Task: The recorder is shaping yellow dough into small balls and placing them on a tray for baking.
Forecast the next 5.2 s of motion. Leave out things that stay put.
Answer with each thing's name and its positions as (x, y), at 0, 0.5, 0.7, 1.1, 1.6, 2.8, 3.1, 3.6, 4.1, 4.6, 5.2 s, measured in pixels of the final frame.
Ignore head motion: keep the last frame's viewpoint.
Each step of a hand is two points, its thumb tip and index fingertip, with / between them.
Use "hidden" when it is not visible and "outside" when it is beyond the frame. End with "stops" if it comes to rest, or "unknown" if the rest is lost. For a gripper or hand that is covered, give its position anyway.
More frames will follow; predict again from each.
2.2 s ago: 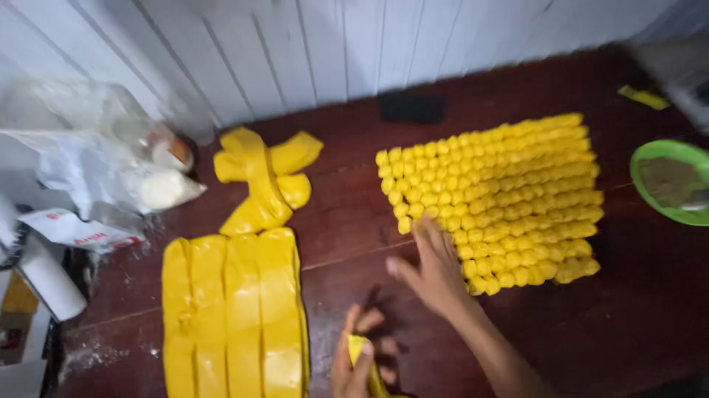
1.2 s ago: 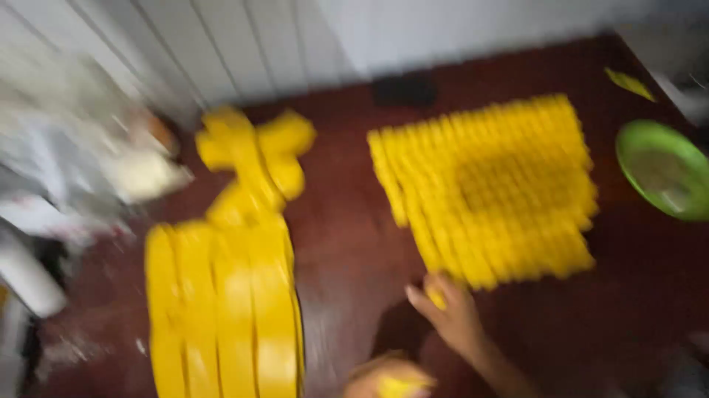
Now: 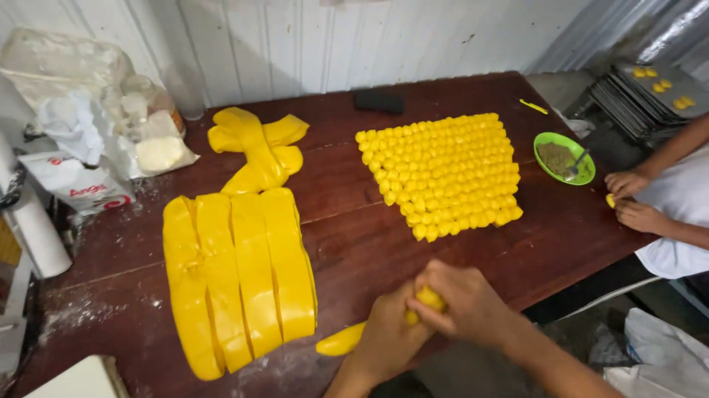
yellow dough rope: (371, 329) (372, 270) (396, 266) (404, 278) (384, 345) (391, 314) (375, 347) (366, 311) (391, 328) (367, 327) (369, 309)
small yellow dough ball: (430, 298) (421, 246) (397, 210) stops
small yellow dough ball: hidden hidden hidden hidden hidden (411, 280) (410, 275) (402, 209) (397, 217) stops
small yellow dough ball: hidden hidden hidden hidden hidden hidden hidden hidden hidden (420, 321) (409, 242)
left hand: (437, 319)/(435, 297) (380, 271)/(377, 258) (366, 231)/(358, 222) (385, 232)/(385, 211) (373, 298)/(392, 284) (416, 318)/(419, 312) (357, 306)/(361, 302) (370, 285)/(372, 283) (395, 277)/(389, 243) (422, 337)/(426, 324) (358, 282)/(358, 282)
right hand: (414, 303)/(421, 294) (415, 242)/(419, 234) (400, 205)/(407, 192) (398, 245)/(391, 226) (399, 302)/(391, 302) (398, 278)/(407, 275) (412, 288)/(409, 269) (397, 205)/(410, 197) (400, 293)/(395, 275) (401, 323)/(411, 308) (414, 240)/(416, 224)

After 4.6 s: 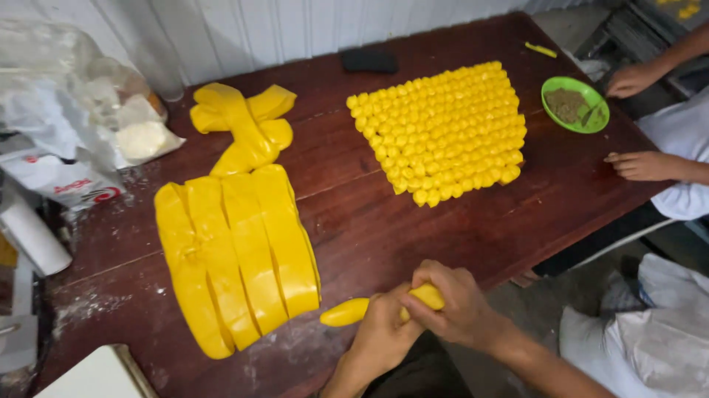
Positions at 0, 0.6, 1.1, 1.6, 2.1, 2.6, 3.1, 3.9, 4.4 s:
yellow dough rope: (371, 308) (376, 285) (373, 308) (374, 320) (350, 250) (347, 311) (353, 283) (357, 281) (366, 275)
small yellow dough ball: (428, 296) (413, 215) (405, 198) (410, 210) stops
small yellow dough ball: hidden hidden hidden (412, 281) (389, 166) (345, 109) stops
small yellow dough ball: hidden hidden hidden hidden hidden hidden (377, 234) (373, 166) (351, 113)
left hand: (429, 316)/(432, 302) (363, 259)/(363, 258) (346, 271)/(338, 255) (407, 311)/(410, 284) (364, 252)/(363, 247) (336, 301)/(336, 300) (369, 262)/(369, 230) (369, 283)/(367, 276) (376, 276)/(377, 270)
right hand: (406, 302)/(416, 286) (418, 212)/(419, 195) (403, 208)/(413, 190) (399, 297)/(399, 280) (383, 174)/(386, 166) (341, 120)/(348, 97) (371, 256)/(368, 234) (382, 182)/(371, 166) (348, 123)/(355, 109)

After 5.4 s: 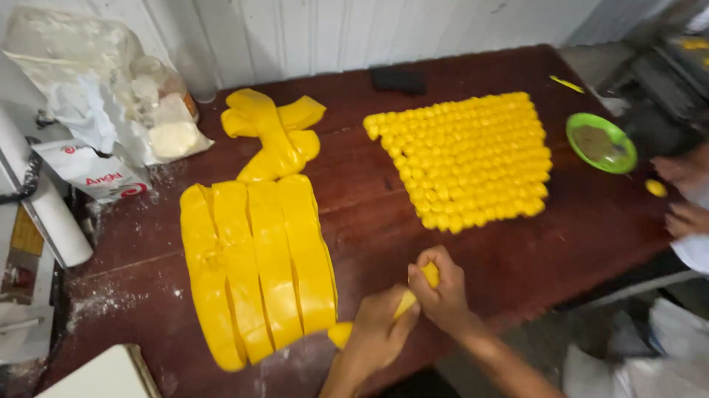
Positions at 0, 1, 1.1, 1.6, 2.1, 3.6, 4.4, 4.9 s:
yellow dough rope: (374, 318) (385, 291) (387, 292) (381, 333) (389, 260) (440, 282) (458, 285) (469, 312)
small yellow dough ball: (430, 274) (373, 146) stops
small yellow dough ball: hidden hidden (400, 256) (418, 281) (385, 157) (375, 156) stops
left hand: (414, 312)/(410, 308) (383, 243)/(373, 221) (389, 261)/(383, 235) (404, 342)/(413, 327) (404, 253)/(370, 234) (442, 271)/(423, 242) (420, 289)/(406, 256) (405, 354)/(405, 333)
right hand: (412, 271)/(420, 271) (383, 259)/(386, 256) (396, 267)/(392, 249) (405, 278)/(412, 270) (381, 156)/(386, 147) (433, 267)/(447, 232) (484, 290)/(491, 248) (520, 314)/(524, 297)

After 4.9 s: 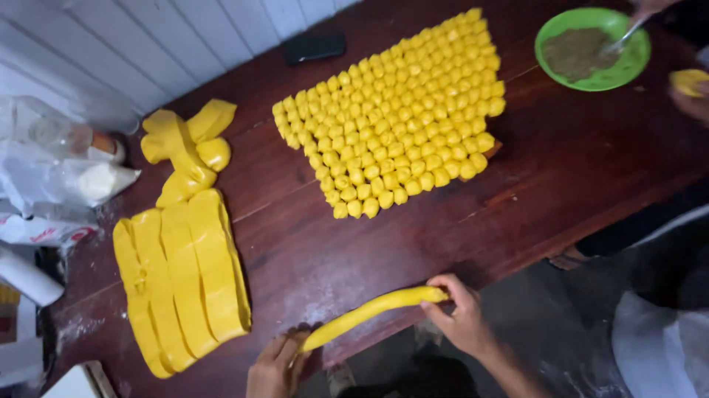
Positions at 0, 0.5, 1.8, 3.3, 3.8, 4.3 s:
yellow dough rope: (371, 307) outside (269, 299) hidden (252, 313) outside
small yellow dough ball: hidden (331, 375) (309, 150) (300, 156) stops
small yellow dough ball: hidden hidden hidden (303, 199) (303, 169) (303, 169)
left hand: (306, 354)/(305, 334) outside/(277, 387) (277, 292)/(281, 289) unknown
right hand: (427, 306)/(430, 287) outside/(279, 390) (292, 149)/(289, 135) (292, 211)/(294, 195) (276, 201)/(280, 161) outside/(184, 387)

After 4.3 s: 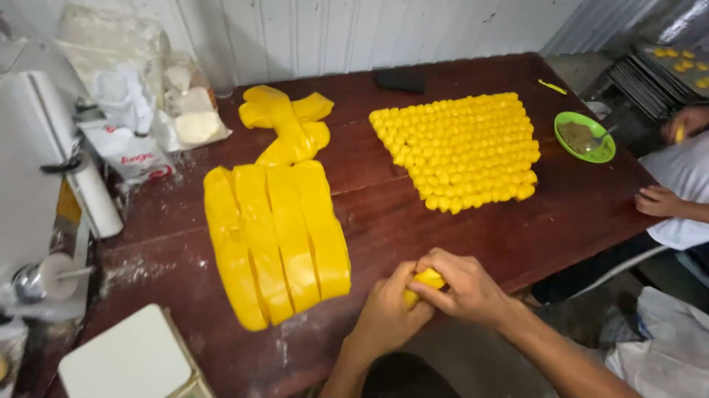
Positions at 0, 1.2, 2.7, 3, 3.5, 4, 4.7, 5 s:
yellow dough rope: (419, 287) (376, 267) (385, 327) (389, 294) (424, 291) (404, 282) (382, 273) (411, 293)
small yellow dough ball: (431, 279) (398, 174) (398, 174) (398, 174) hidden hidden hidden hidden
small yellow dough ball: hidden hidden hidden hidden hidden (432, 242) (412, 193) (412, 193)
left hand: (429, 304)/(426, 273) (370, 247)/(369, 237) (390, 319)/(387, 319) (377, 280)/(363, 255) (432, 309)/(428, 288) unknown
right hand: (415, 288)/(418, 271) (399, 175)/(414, 147) (407, 174)/(418, 164) (411, 234)/(409, 208) (420, 290)/(425, 279) (424, 247)/(431, 244) (403, 246)/(406, 213) (403, 298)/(408, 271)

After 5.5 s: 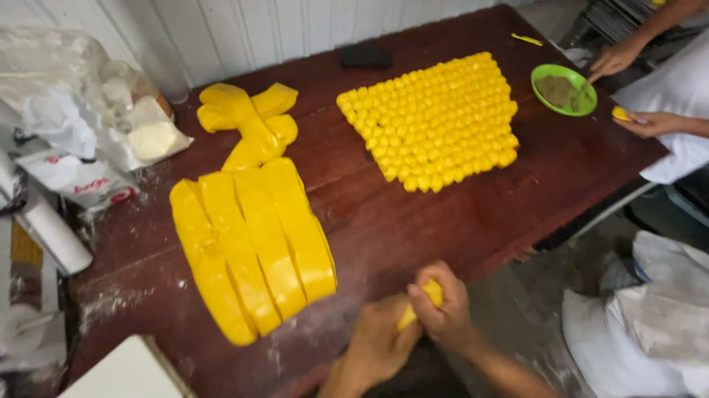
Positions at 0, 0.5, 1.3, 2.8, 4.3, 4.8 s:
yellow dough rope: (412, 312) (372, 281) (406, 301) (339, 286) (337, 284) (328, 301)
small yellow dough ball: (432, 292) (410, 191) stops
left hand: (416, 320)/(417, 315) (382, 279)/(385, 277) (402, 323)/(401, 289) (352, 273)/(346, 284) (347, 277)/(342, 266) (335, 291)/(330, 284)
right hand: (411, 287)/(417, 285) (408, 189)/(412, 173) (404, 316)/(402, 284) (340, 108)/(348, 79) (356, 148)/(358, 131) (346, 121)/(352, 110)

